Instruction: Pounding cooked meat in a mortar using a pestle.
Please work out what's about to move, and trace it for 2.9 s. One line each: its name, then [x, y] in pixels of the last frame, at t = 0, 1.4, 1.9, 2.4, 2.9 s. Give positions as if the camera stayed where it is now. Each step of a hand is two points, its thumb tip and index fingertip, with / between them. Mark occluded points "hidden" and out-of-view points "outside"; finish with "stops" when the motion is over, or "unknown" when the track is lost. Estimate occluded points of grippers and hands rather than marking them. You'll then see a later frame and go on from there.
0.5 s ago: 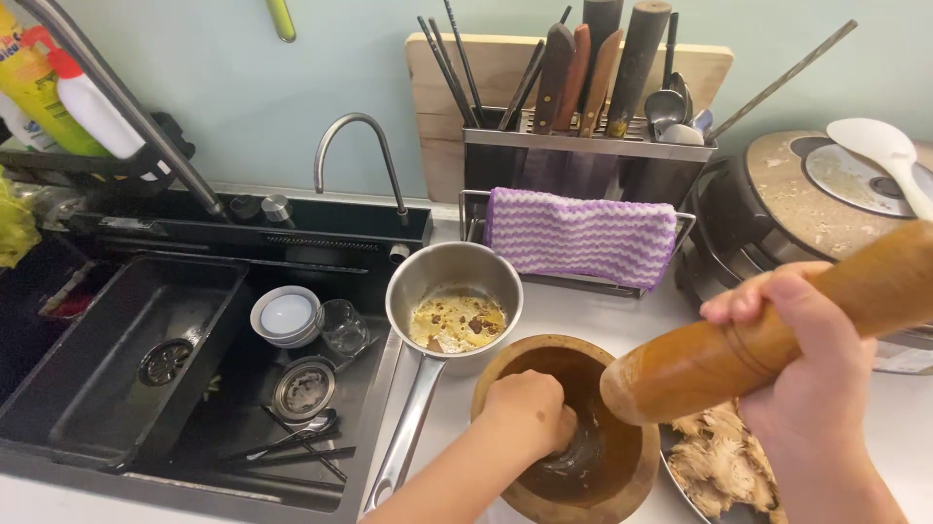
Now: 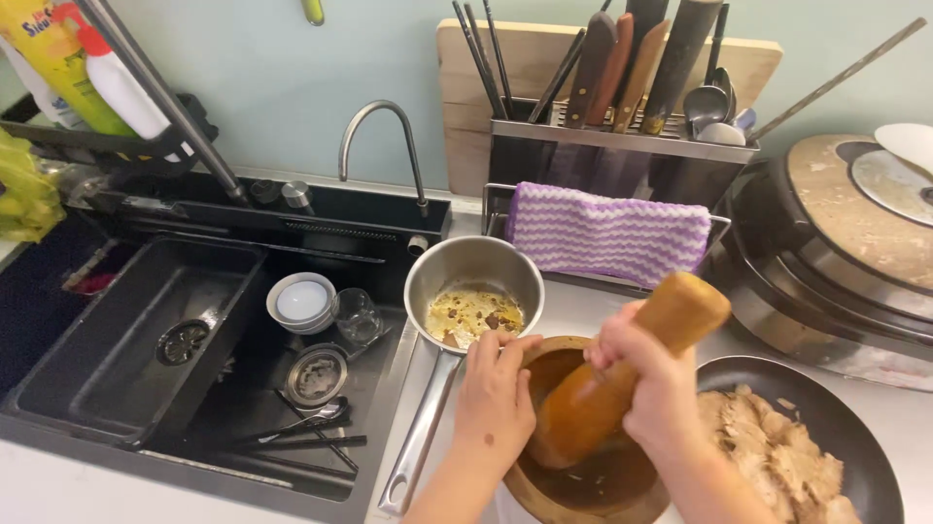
wooden pestle: [630, 371] [699, 329] [743, 298] [708, 297] [618, 364]
right hand: [647, 316]/[663, 313] [650, 318]/[672, 299] [737, 256]/[741, 263] [703, 248]/[706, 256] [609, 310]/[621, 310]

